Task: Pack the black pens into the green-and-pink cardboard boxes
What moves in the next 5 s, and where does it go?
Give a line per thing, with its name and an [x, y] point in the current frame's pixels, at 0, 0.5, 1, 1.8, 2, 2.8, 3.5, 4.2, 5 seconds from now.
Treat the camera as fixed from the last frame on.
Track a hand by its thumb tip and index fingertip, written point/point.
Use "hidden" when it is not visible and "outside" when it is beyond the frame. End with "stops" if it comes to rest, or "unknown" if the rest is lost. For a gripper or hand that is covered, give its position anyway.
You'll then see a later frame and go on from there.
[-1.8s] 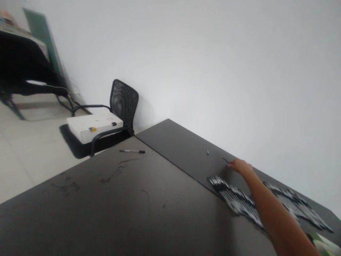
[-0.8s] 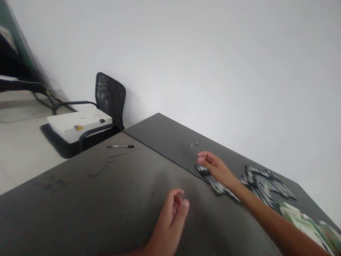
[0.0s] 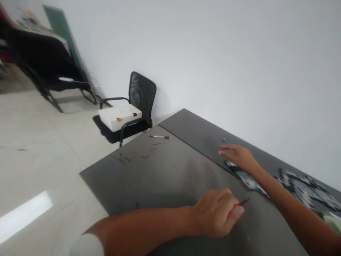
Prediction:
thin black ink refill: [239, 205] hidden hidden [238, 210] [244, 223] [255, 243] [267, 254] outside outside
clear pen barrel with black grip: [159, 137] [157, 136] [165, 139] outside outside [245, 238] [249, 248] [258, 255] outside
left hand: [241, 210]/[237, 210] [266, 243]/[245, 228] unknown
right hand: [221, 151]/[219, 149] [161, 143]/[157, 136] [165, 141]/[164, 142] [259, 244]/[252, 236] outside/[247, 243] [267, 252]/[253, 235] [281, 255]/[260, 247] outside outside

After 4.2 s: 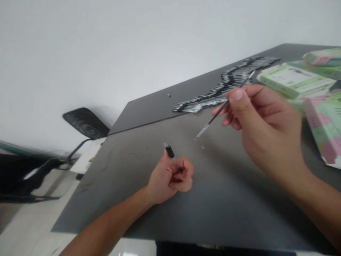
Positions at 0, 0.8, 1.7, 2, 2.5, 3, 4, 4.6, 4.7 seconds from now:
thin black ink refill: [225, 105] [257, 97] [251, 99] [236, 107] [196, 133] hidden hidden hidden hidden
clear pen barrel with black grip: [173, 158] [190, 158] [188, 159] [190, 160] [187, 158] [179, 150] [168, 137] [167, 140] [166, 140]
left hand: [171, 145]/[186, 179] [183, 166]/[188, 164] [184, 167]/[188, 168] [186, 168]/[190, 170] [185, 164]/[188, 170] [178, 158]/[185, 159] [168, 138]/[175, 137] [168, 143]/[170, 145] [167, 141]/[169, 145]
right hand: [232, 91]/[227, 102] [263, 82]/[259, 92] [250, 89]/[253, 96] [233, 103]/[234, 110] [202, 129]/[193, 122] [220, 105]/[218, 101] [210, 117]/[214, 124] [206, 122]/[212, 128] [206, 122]/[212, 128]

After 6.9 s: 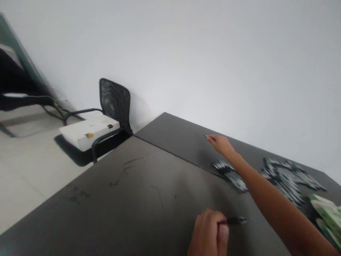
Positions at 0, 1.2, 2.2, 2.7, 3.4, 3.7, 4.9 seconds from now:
clear pen barrel with black grip: [225, 222] outside outside outside outside outside outside
clear pen cap with black clip: [206, 137] outside outside outside outside outside outside
left hand: [221, 225]/[227, 224] outside outside outside outside outside outside
right hand: [207, 139]/[206, 139] outside outside outside outside outside outside

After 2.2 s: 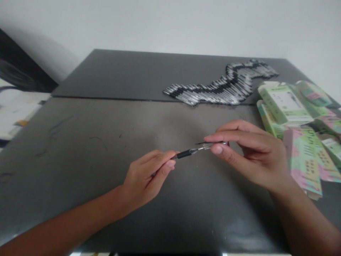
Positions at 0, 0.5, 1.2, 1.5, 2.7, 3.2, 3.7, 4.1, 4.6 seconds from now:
clear pen cap with black clip: hidden [200, 152] [174, 154] [165, 158] [171, 163] [178, 159] [185, 162] [178, 161] [177, 154]
left hand: [170, 162]/[179, 156] [172, 163]/[179, 157] [174, 162]/[183, 154] [174, 163]/[184, 156] [175, 164]/[184, 166] [177, 164]/[182, 171] stops
right hand: [210, 149]/[204, 141] [206, 153]/[199, 146] [204, 156]/[195, 147] [204, 157]/[194, 149] [207, 149]/[206, 128] [201, 150]/[194, 141] [200, 152]/[202, 129] [199, 149]/[196, 136] [187, 158]/[191, 127]

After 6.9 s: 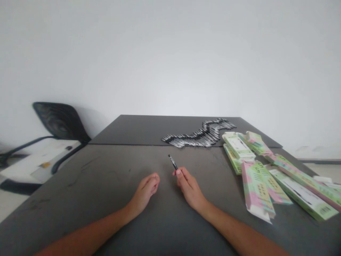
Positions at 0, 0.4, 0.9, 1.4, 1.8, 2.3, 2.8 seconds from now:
clear pen barrel with black grip: [177, 169] [171, 175] [169, 179] [170, 179] [170, 178] [170, 179] [169, 182]
clear pen cap with black clip: [172, 159] [164, 167] [160, 172] [161, 173] [161, 171] [161, 172] [158, 176]
left hand: [159, 179]/[154, 187] [163, 180]/[156, 190] [166, 184]/[158, 195] [169, 190]/[159, 199] [172, 215]/[164, 218] stops
right hand: [178, 171]/[172, 177] [172, 176]/[170, 184] [169, 181]/[169, 189] [169, 182]/[169, 188] [169, 180]/[170, 187] [169, 180]/[169, 187] [167, 183]/[167, 190]

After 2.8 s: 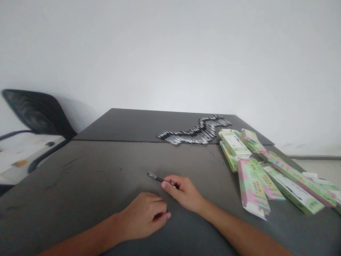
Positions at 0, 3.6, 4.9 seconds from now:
left hand: [166, 214]/[157, 220] [218, 206]/[210, 206] [191, 185]/[188, 187]
right hand: [162, 183]/[161, 189] [239, 144]/[246, 155] [242, 192]/[247, 184]

